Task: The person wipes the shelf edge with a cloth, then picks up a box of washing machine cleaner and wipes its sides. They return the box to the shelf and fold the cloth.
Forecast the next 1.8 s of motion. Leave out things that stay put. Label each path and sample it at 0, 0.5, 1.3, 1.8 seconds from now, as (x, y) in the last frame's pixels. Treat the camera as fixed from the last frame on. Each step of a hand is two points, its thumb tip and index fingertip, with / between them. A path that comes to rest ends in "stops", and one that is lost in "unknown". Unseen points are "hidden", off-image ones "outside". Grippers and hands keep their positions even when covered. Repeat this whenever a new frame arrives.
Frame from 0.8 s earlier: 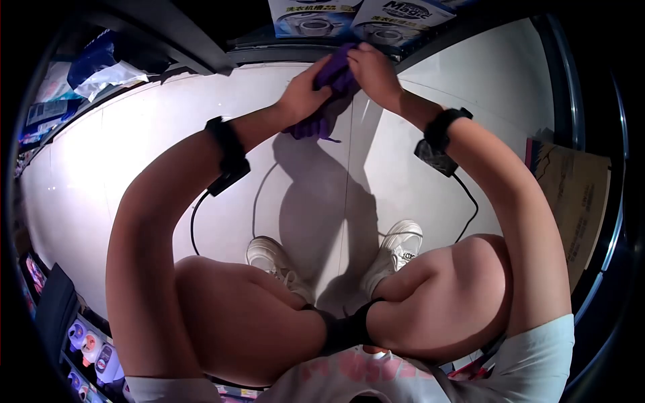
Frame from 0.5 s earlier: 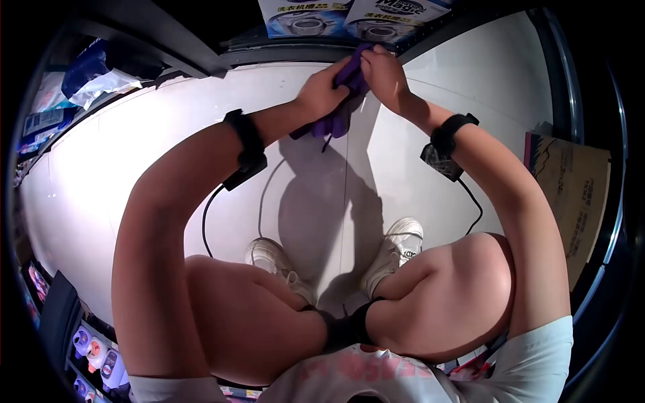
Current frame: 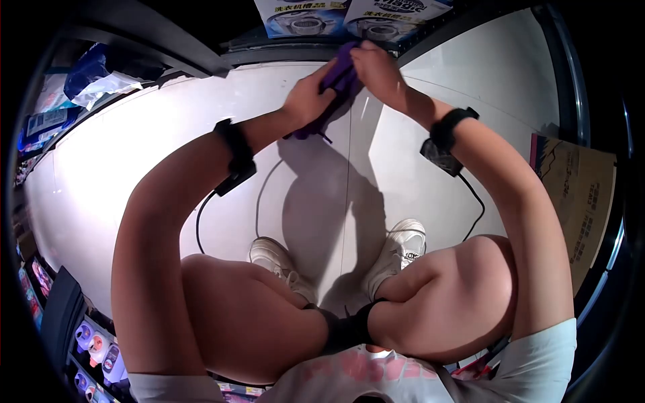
purple cloth: (337, 89) (316, 87) (256, 97) (285, 88)
left hand: (329, 90)/(333, 58) (307, 87)/(310, 60) (250, 90)/(240, 69) (292, 91)/(285, 72)
right hand: (357, 62)/(352, 59) (334, 59)/(332, 56) (254, 63)/(248, 58) (288, 57)/(286, 53)

